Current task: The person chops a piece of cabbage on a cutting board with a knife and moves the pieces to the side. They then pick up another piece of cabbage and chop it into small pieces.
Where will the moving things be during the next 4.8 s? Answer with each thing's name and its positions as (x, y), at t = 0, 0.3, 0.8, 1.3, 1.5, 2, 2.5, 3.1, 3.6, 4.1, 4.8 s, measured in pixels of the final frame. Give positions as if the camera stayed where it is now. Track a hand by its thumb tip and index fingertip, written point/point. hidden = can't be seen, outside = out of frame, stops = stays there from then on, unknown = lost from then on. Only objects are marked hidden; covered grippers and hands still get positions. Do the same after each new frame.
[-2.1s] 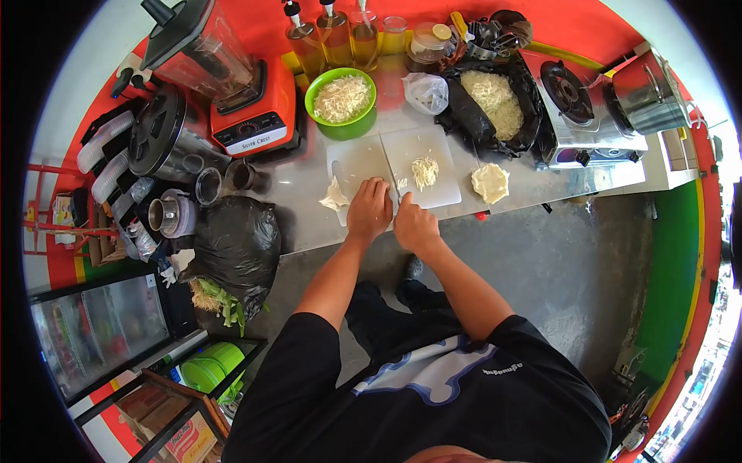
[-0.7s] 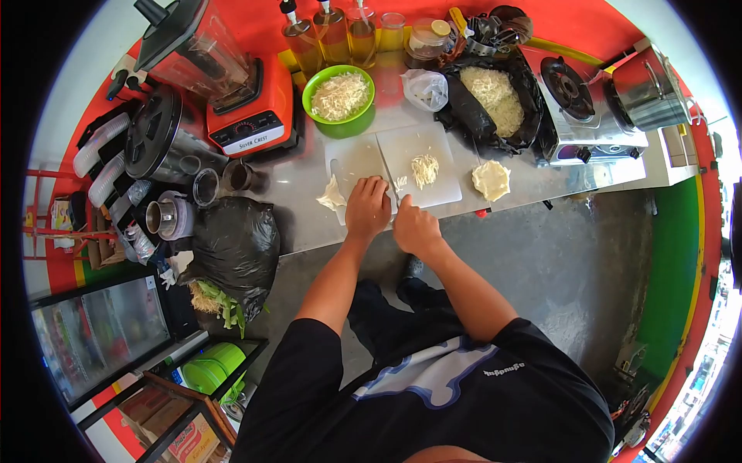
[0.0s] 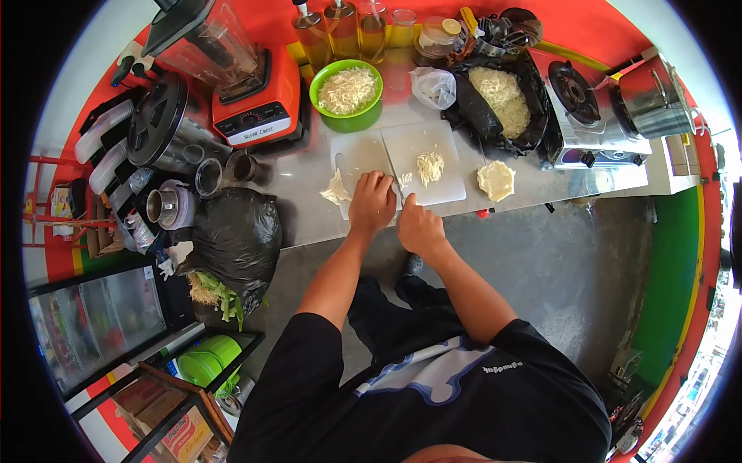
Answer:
left hand: (388, 188)/(391, 179) (387, 189)/(392, 180) (386, 187)/(389, 177) (386, 188)/(387, 179) (387, 186)/(386, 177) (387, 186)/(387, 178) (387, 189)/(390, 177) (387, 189)/(387, 180) (382, 202)/(387, 184) stops

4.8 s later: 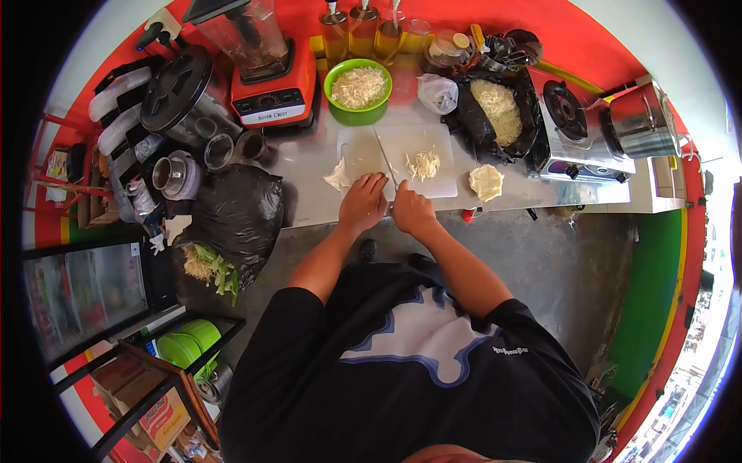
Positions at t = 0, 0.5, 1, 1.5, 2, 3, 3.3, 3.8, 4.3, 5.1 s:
kitchen knife: (388, 166) (386, 163) (387, 167) (385, 166) (410, 164) (418, 166) (387, 166) (405, 181) (405, 178) (416, 167)
small cabbage piece: (384, 178) (384, 178) (384, 180) (382, 180) (384, 179) (347, 178) (361, 177) (381, 188) (355, 179) (384, 181)
left hand: (382, 193)/(386, 176) (381, 192)/(385, 177) (381, 192)/(386, 178) (380, 188)/(384, 178) (383, 186)/(386, 180) (348, 180)/(349, 175) (360, 181)/(362, 176) (384, 188)/(384, 185) (357, 184)/(356, 181) (386, 184)/(388, 176)
right hand: (402, 201)/(408, 190) (400, 201)/(406, 191) (400, 207)/(406, 197) (399, 206)/(405, 196) (418, 200)/(427, 191) (422, 198)/(428, 190) (394, 194)/(401, 190) (419, 211)/(424, 200) (420, 214)/(427, 203) (418, 203)/(423, 202)

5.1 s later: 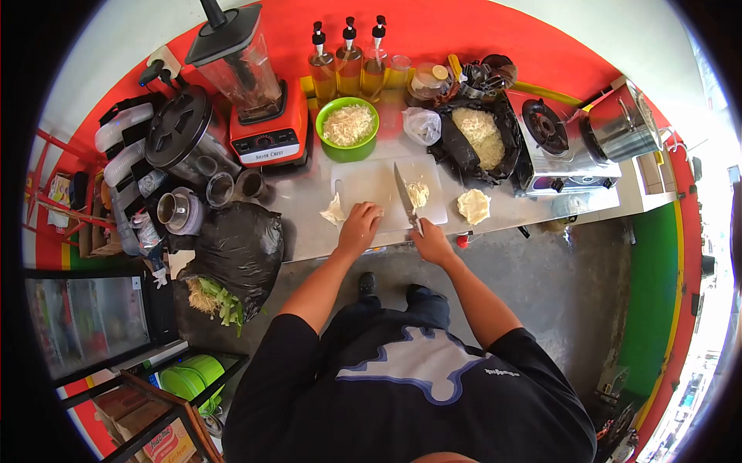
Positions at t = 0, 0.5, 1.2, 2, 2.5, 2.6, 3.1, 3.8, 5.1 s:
kitchen knife: (406, 198) (384, 203) (379, 202) (377, 202) (376, 204) (376, 204) (373, 202) stops
right hand: (410, 231)/(415, 230) (392, 235)/(402, 229) (393, 240)/(400, 231) (389, 240)/(396, 227) (390, 241)/(395, 232) (389, 241)/(394, 232) (388, 237)/(393, 229) (388, 240)/(392, 229) (388, 234)/(392, 224)

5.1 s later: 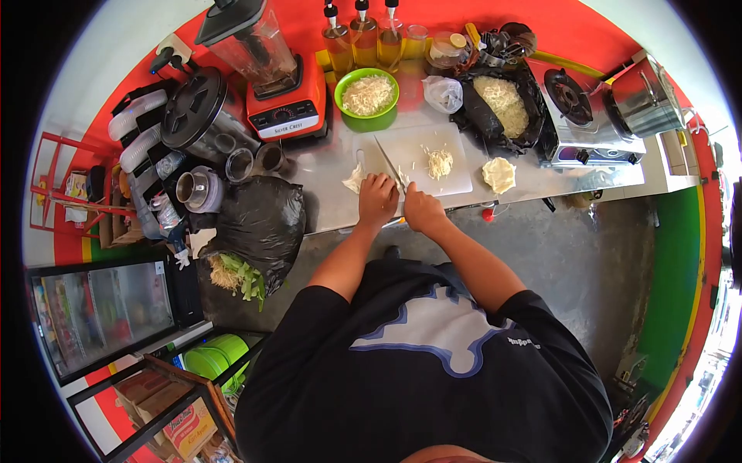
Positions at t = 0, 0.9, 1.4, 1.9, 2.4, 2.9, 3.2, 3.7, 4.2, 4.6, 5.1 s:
kitchen knife: (392, 169) (396, 166) (413, 167) (429, 163) (415, 170) (415, 172) (411, 167) (449, 168) (436, 173) (421, 172) (422, 177)
triangular cabbage leaf piece: (354, 179) (354, 179) (357, 176) (406, 178) (407, 177) (407, 176) (388, 183) (419, 174) (416, 179) stops
left hand: (395, 186)/(394, 185) (384, 185)/(384, 177) (355, 183)/(350, 174) (405, 180)/(406, 171) (404, 175)/(404, 173) (403, 177)/(405, 175) (382, 182)/(385, 178) (409, 176)/(419, 169) (408, 187)/(409, 178) stops
right hand: (412, 202)/(416, 193) (410, 196)/(416, 188) (422, 201)/(431, 194) (433, 196)/(443, 193) (425, 197)/(436, 197) (429, 212)/(434, 202) (425, 198)/(432, 191) (460, 204)/(471, 200) (451, 201)/(462, 197) (439, 200)/(448, 192) (446, 217)/(444, 197)

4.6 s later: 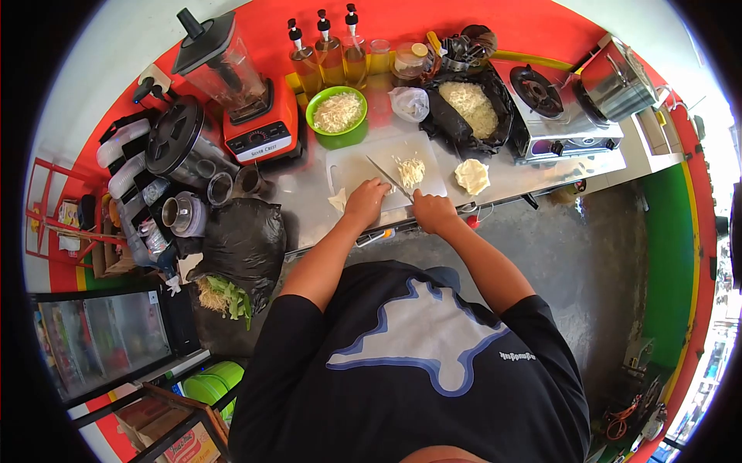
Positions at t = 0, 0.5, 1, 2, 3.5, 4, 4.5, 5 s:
kitchen knife: (393, 182) (394, 186) (391, 185) (382, 178) (381, 181) (379, 180) stops
right hand: (414, 206)/(421, 198) (422, 224)/(418, 204) (417, 231)/(417, 208) (405, 206)/(406, 196) (406, 215)/(407, 203) (403, 216)/(404, 201) stops

